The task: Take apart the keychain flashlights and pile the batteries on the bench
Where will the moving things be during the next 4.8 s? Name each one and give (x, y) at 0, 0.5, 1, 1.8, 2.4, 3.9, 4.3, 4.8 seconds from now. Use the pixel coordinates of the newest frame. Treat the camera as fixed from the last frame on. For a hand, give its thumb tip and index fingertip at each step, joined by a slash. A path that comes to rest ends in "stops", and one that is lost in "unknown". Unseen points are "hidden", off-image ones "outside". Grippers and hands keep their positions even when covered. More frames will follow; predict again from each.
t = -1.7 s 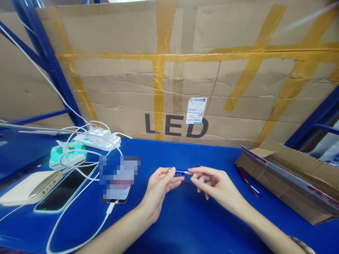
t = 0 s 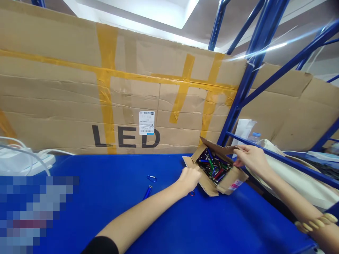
small open cardboard box: (216, 168) (214, 172) (211, 174) (207, 172) (196, 161) (217, 148) (219, 153) (220, 157)
bunch of multicolored keychain flashlights: (213, 167) (209, 174) (204, 186) (201, 178) (188, 183) (185, 175) stops
left hand: (200, 180)/(199, 177) (201, 188)/(200, 185) (204, 183)/(198, 172) (215, 185)/(208, 170) (204, 184)/(199, 168) (207, 192)/(202, 184) (210, 206)/(205, 192) (200, 243)/(197, 229)
right hand: (235, 153)/(231, 155) (231, 160)/(233, 161) (205, 167)/(211, 157) (218, 169)/(213, 156) (213, 160)/(206, 147) (239, 154)/(239, 142) (238, 155)/(236, 146) (226, 159)/(225, 162)

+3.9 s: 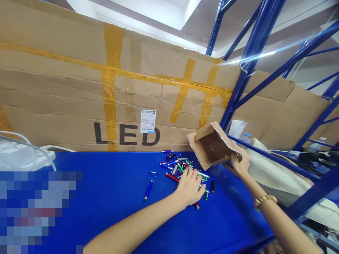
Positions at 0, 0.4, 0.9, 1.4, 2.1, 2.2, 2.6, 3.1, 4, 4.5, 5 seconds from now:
blue keychain flashlight: (149, 190) (149, 190) (149, 190) (149, 190) (136, 193) (133, 196) (123, 190) (128, 198) (132, 205) (124, 200) (123, 200)
small open cardboard box: (213, 146) (214, 151) (215, 155) (209, 158) stops
silver flashlight end cap: hidden hidden hidden hidden hidden hidden hidden hidden (129, 195) (131, 189) (140, 192)
left hand: (205, 185)/(200, 178) (208, 195)/(203, 185) (201, 224)/(198, 214) (143, 204)/(146, 193) (133, 195)/(134, 194) (131, 197)/(133, 195) (114, 192)/(121, 188) (120, 197)/(127, 203) (124, 199)/(128, 215) (121, 198)/(126, 203) (122, 197)/(126, 193)
right hand: (233, 151)/(233, 141) (232, 152)/(230, 144) (221, 156)/(220, 159) unknown

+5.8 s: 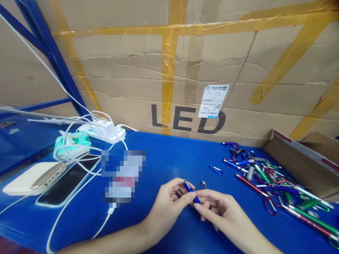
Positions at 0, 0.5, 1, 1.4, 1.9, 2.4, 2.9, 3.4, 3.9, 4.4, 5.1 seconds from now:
blue keychain flashlight: (192, 193) (196, 185) (203, 182) (204, 179) stops
left hand: (196, 192)/(195, 190) (187, 194)/(189, 179) (185, 195)/(190, 180) (186, 196)/(191, 180) (185, 198)/(195, 181) (188, 202)/(195, 184) (188, 203)/(192, 182) (187, 203)/(191, 182) (187, 202)/(193, 186) (185, 201)/(191, 185) (182, 191)/(191, 186)
right hand: (193, 203)/(188, 197) (204, 183)/(200, 181) (203, 183)/(201, 178) (209, 178)/(204, 172) (210, 177)/(203, 171) (211, 176)/(205, 171) (211, 176)/(205, 172) (212, 176)/(205, 172) (214, 173)/(207, 171) (214, 173)/(207, 171) (213, 175)/(205, 173)

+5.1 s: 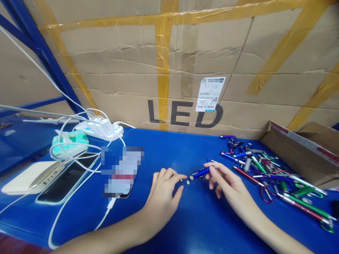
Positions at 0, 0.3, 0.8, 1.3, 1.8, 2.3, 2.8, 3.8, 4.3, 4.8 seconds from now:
silver flashlight end cap: (201, 178) (201, 178) (201, 178) (201, 178) (201, 178) (201, 178) (201, 178) (201, 178) (202, 182) (203, 186)
silver button battery: (191, 178) (191, 178) (191, 178) (191, 178) (191, 178) (191, 178) (191, 178) (194, 184) (193, 187) (193, 187)
silver button battery: (181, 181) (178, 182) (179, 179) (179, 182) (182, 183) (183, 184) (185, 185) stops
left hand: (180, 184)/(188, 179) (179, 182)/(186, 184) (180, 182)/(185, 179) (180, 179)/(185, 182) (181, 183)/(187, 185) (182, 184)/(187, 184) (185, 187)/(192, 185) (187, 194)/(198, 189) (182, 189)/(192, 185) (183, 189)/(192, 188)
right hand: (209, 167)/(202, 166) (203, 174)/(200, 169) (202, 175)/(203, 172) (202, 175)/(202, 173) (208, 167)/(201, 168) (209, 164)/(204, 166) (210, 169)/(208, 168) (197, 188)/(189, 181) (197, 188)/(195, 187) (199, 186)/(195, 187)

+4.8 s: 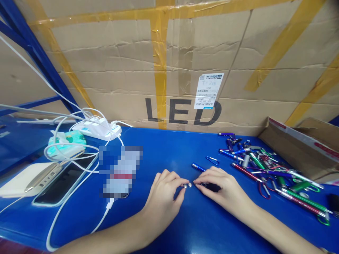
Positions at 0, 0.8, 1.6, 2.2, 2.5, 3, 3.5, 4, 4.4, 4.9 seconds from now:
red keychain flashlight: (246, 172) (246, 172) (246, 172) (246, 172) (246, 172) (250, 173) (238, 163) (218, 175) (212, 172) (222, 160)
blue carabiner clip: (213, 160) (213, 160) (217, 163) (205, 168) stops
left hand: (182, 187)/(191, 186) (187, 191)/(194, 187) (204, 194)/(208, 187) (209, 207)/(214, 184) (213, 214)/(223, 193) (222, 225)/(230, 206) (210, 197)/(218, 190) (210, 185)/(214, 195) (209, 185)/(205, 200) (199, 177)/(200, 165)
right hand: (198, 184)/(194, 184) (214, 170)/(209, 162) (217, 169)/(210, 163) (213, 172)/(202, 169) (234, 156)/(226, 151) (232, 159)/(233, 157) (230, 161)/(227, 159) (221, 167)/(213, 162) (208, 174)/(201, 173) (222, 163)/(205, 160)

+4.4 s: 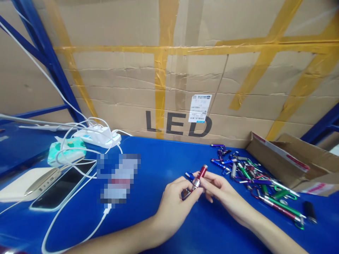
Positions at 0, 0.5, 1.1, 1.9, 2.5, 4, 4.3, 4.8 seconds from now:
red keychain flashlight: (201, 175) (207, 165) (191, 178) (193, 185) (195, 181) (189, 192) (192, 186) (189, 191)
left hand: (199, 188)/(196, 202) (192, 181)/(192, 172) (184, 179)/(183, 180) (194, 187)/(188, 188) (191, 181)/(190, 175) (202, 188)/(198, 202) (198, 193)/(197, 190) (196, 185)/(196, 197)
right hand: (198, 178)/(193, 178) (209, 168)/(196, 167) (203, 175)/(195, 175) (200, 185)/(194, 186) (200, 176)/(206, 194) (201, 186)/(201, 186) (202, 181)/(194, 176) (201, 185)/(194, 180)

